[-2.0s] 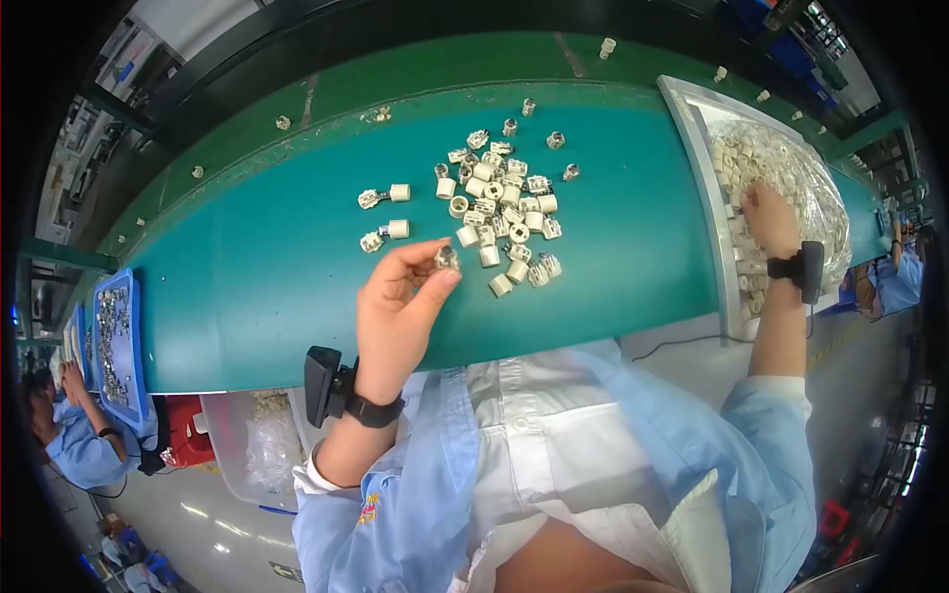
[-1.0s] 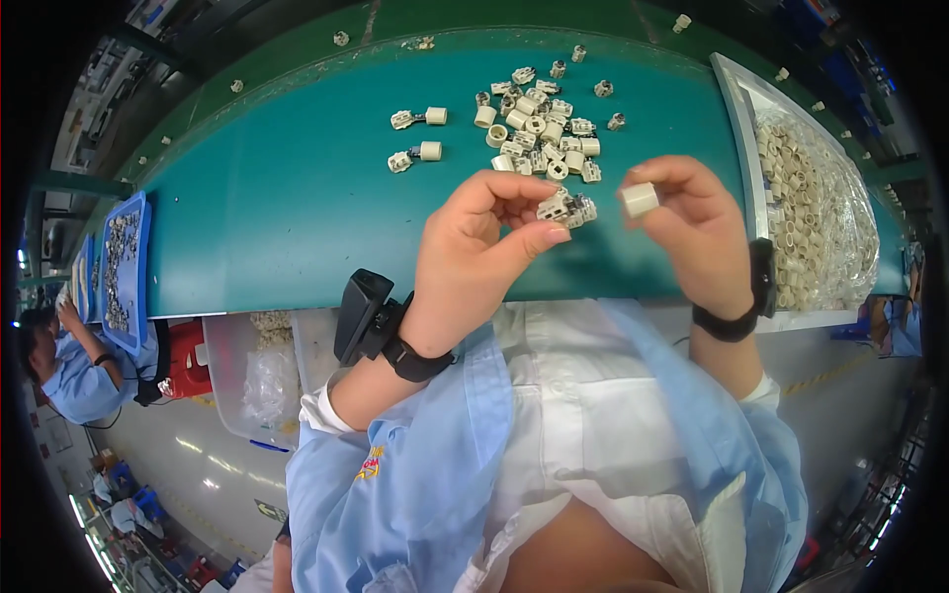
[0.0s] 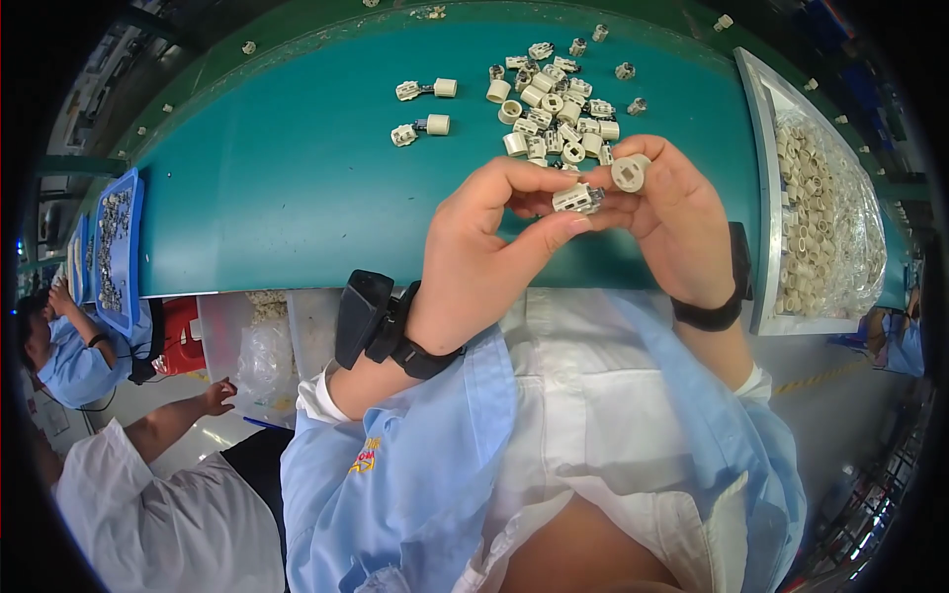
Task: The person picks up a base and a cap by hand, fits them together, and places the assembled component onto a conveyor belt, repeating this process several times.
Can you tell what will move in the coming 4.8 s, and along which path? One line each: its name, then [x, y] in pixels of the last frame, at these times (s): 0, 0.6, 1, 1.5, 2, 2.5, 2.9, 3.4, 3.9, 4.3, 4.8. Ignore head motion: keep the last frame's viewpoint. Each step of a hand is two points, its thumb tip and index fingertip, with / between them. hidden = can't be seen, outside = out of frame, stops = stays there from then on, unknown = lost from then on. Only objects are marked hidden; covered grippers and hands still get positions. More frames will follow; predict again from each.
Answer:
white socket base with metal contacts: [577, 199] [582, 200] [583, 204] [578, 198] [570, 196] outside outside outside stops
cream cylindrical cap: [629, 173] [609, 192] [609, 202] [603, 194] [598, 197] outside outside stops
white socket base with metal contacts: [371, 3] [371, 3] [371, 3] [371, 3] [371, 3] [371, 3] outside outside [529, 38] [568, 145] [580, 183]
left hand: [571, 226]/[562, 178] [575, 228]/[570, 182] [567, 225]/[569, 192] [568, 212]/[569, 182] [554, 191]/[551, 179] outside outside outside [520, 80]/[505, 66] [561, 166]/[542, 142] [573, 202]/[562, 176]
right hand: [652, 168]/[612, 151] [623, 172]/[610, 171] [612, 189]/[610, 186] [610, 197]/[599, 182] [584, 217]/[580, 177] outside outside outside [813, 207]/[820, 197] [808, 196]/[812, 189] [832, 167]/[830, 163]

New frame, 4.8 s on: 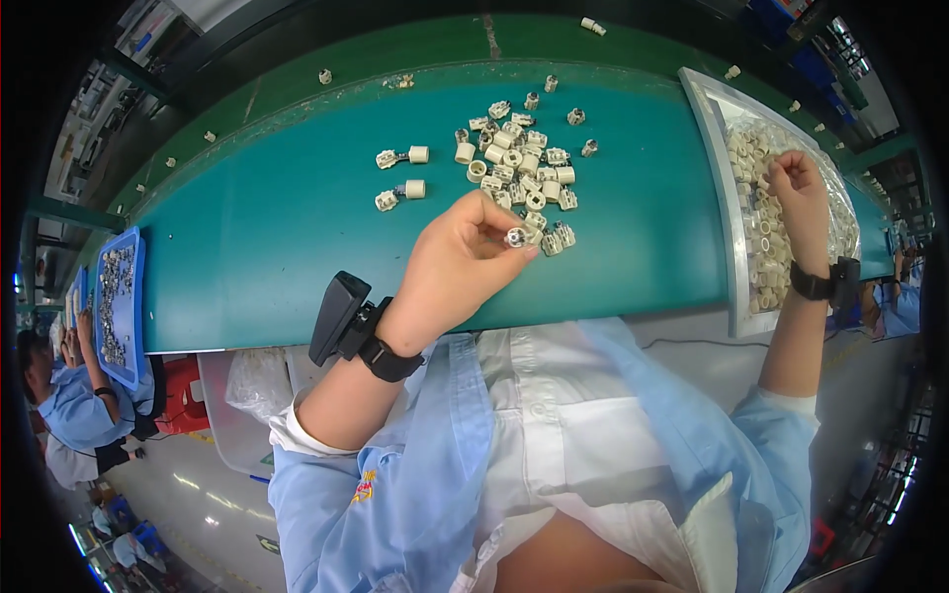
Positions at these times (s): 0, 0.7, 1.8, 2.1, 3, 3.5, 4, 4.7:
white socket base with metal contacts: [515, 237] [542, 250] [537, 244] [542, 254] [553, 261] [527, 225] [564, 46] [596, 9]
cream cylindrical cap: hidden [576, 232] [580, 235] [575, 243] [571, 251] [553, 220] [593, 41] [603, 1]
white socket base with metal contacts: [325, 77] [325, 77] [325, 77] [325, 77] [325, 77] [325, 77] [325, 77] outside
left hand: [522, 252]/[509, 232] [542, 266]/[539, 244] [510, 248]/[520, 230] [523, 260]/[528, 243] [531, 262]/[538, 253] [497, 219]/[508, 221] [466, 82]/[472, 85] [430, 6]/[417, 2]
right hand: [772, 163]/[771, 160] [571, 251]/[560, 207] [578, 228]/[562, 215] [571, 228]/[560, 225] [558, 209]/[575, 246] [536, 234]/[523, 210] [571, 51]/[571, 37] [591, 1]/[601, 2]

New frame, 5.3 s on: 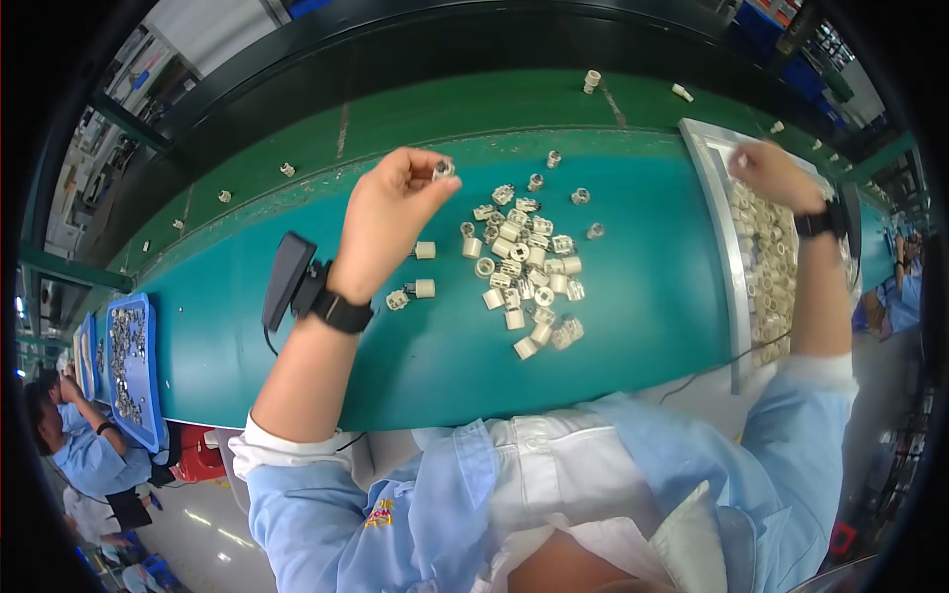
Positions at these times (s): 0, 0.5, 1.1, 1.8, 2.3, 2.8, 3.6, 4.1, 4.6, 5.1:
white socket base with metal contacts: [443, 170] [515, 290] [556, 328] [534, 356] [528, 352] [516, 354] [512, 358] [508, 363] [509, 357] [511, 365]
cream cylindrical cap: hidden hidden [668, 313] [554, 355] [546, 352] [532, 357] stops
left hand: [452, 181]/[443, 171] [515, 299]/[517, 274] [553, 334]/[551, 308] [534, 358]/[528, 332] [513, 339]/[528, 330] [497, 328]/[518, 332] [501, 346]/[510, 337] [509, 352]/[518, 338] [504, 348]/[511, 335] [525, 371]/[516, 344]
right hand: [736, 168]/[737, 162] [752, 236]/[752, 231] [687, 299]/[669, 259] [576, 356]/[570, 336] [564, 354]/[557, 341] [547, 361]/[539, 343] [551, 352]/[545, 329] [541, 363]/[536, 337] [540, 357]/[537, 330] [543, 355]/[535, 329]

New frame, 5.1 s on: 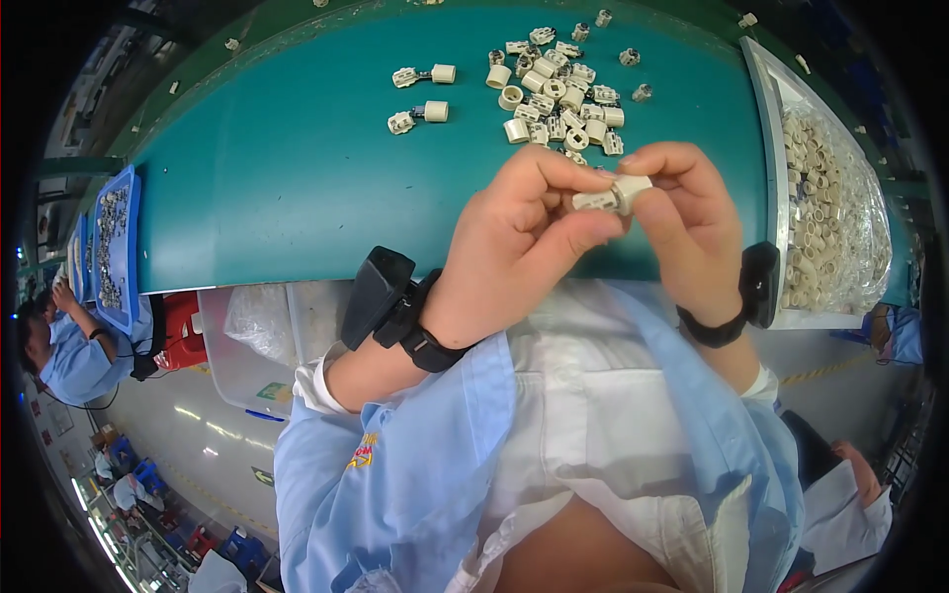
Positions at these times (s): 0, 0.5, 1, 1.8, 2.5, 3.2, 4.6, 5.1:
white socket base with metal contacts: [596, 202] [580, 199] [580, 212] [595, 192] outside [777, 34] stops
cream cylindrical cap: [633, 193] [636, 191] [630, 208] [634, 196] outside [784, 30] stops
white socket base with metal contacts: outside outside outside outside outside outside [720, 161] [690, 173]
left hand: [604, 225]/[595, 179] [595, 219]/[583, 178] [600, 240]/[591, 190] [630, 201]/[613, 113] outside outside [704, 179]/[707, 134] [679, 156]/[688, 151]
right hand: [639, 203]/[629, 163] [650, 213]/[651, 163] [639, 231]/[639, 189] [634, 205]/[624, 160] outside [831, 87]/[832, 89] [789, 167]/[740, 138] [749, 186]/[730, 139]

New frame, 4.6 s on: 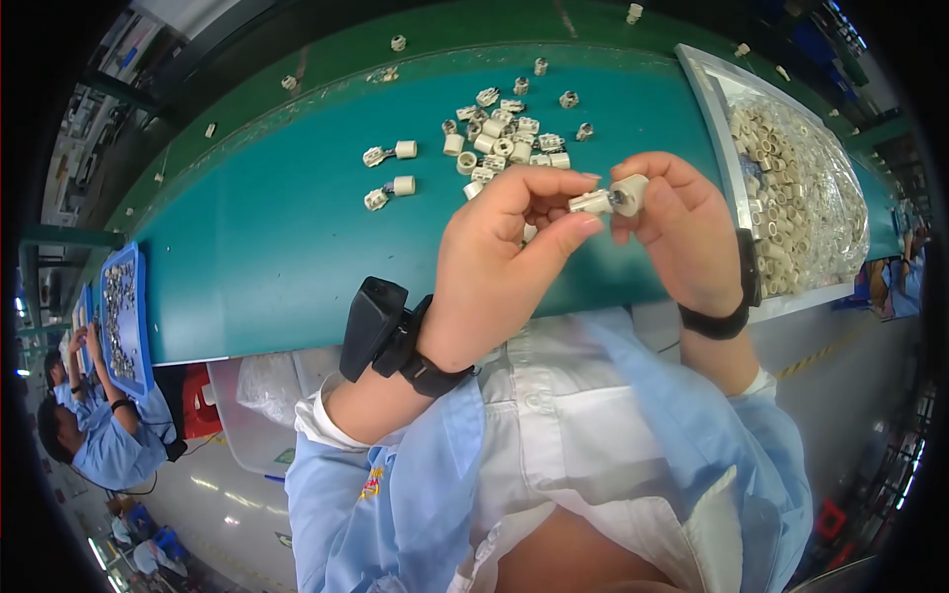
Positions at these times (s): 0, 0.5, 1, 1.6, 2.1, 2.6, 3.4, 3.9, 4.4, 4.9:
white socket base with metal contacts: [595, 202] [579, 216] [574, 224] [577, 236] [567, 243] [563, 32] [627, 14] stops
cream cylindrical cap: [630, 194] [616, 199] [622, 201] [617, 222] [596, 234] [593, 28] [620, 1] stops
white socket base with metal contacts: [397, 43] [397, 43] [397, 43] [397, 43] [397, 43] [397, 43] outside [526, 90] [617, 192] [624, 273]
cream cylindrical cap: hidden hidden hidden hidden hidden hidden hidden hidden [774, 181] [661, 239]
left hand: [584, 221]/[583, 181] [552, 211]/[570, 200] [561, 247]/[559, 217] [540, 252]/[549, 244] [546, 265]/[547, 253] [508, 93]/[499, 49] [486, 2]/outside [534, 108]/[524, 102] [600, 214]/[596, 174] [609, 286]/[602, 243]
right hand: [661, 183]/[617, 173] [623, 214]/[603, 178] [622, 223]/[609, 176] [609, 236]/[598, 199] [584, 251]/[571, 207] [580, 30]/[575, 18] outside [769, 184]/[768, 169] [777, 182]/[765, 166] [671, 260]/[651, 212]

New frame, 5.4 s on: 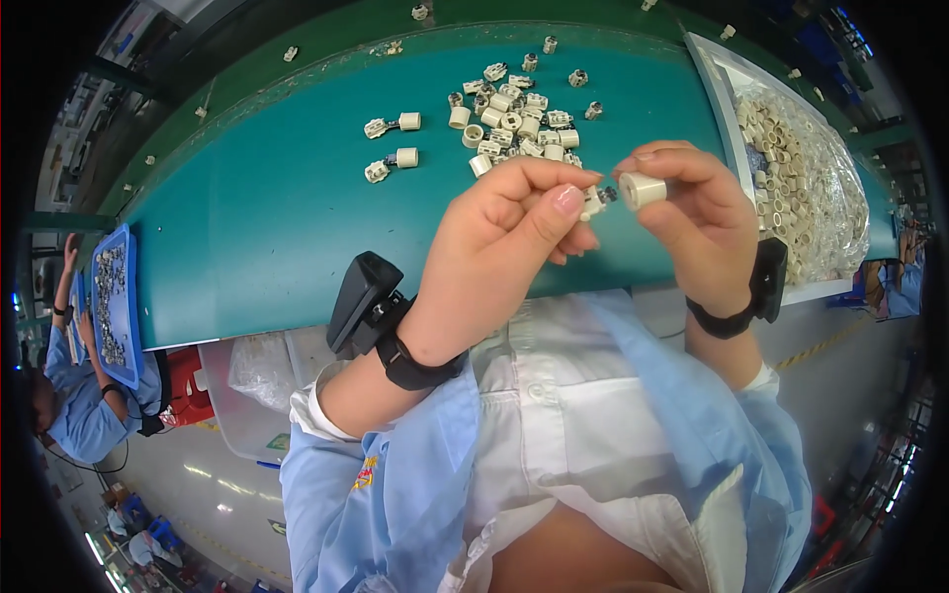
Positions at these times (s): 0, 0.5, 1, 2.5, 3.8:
white socket base with metal contacts: [596, 200] [586, 192] [577, 212] outside outside
cream cylindrical cap: [642, 190] [644, 181] [626, 205] outside outside
left hand: [568, 195]/[586, 186] [577, 207]/[565, 174] [554, 236]/[568, 225] [533, 29]/outside outside
right hand: [648, 220]/[640, 163] [639, 212]/[637, 156] [621, 235]/[619, 174] outside outside

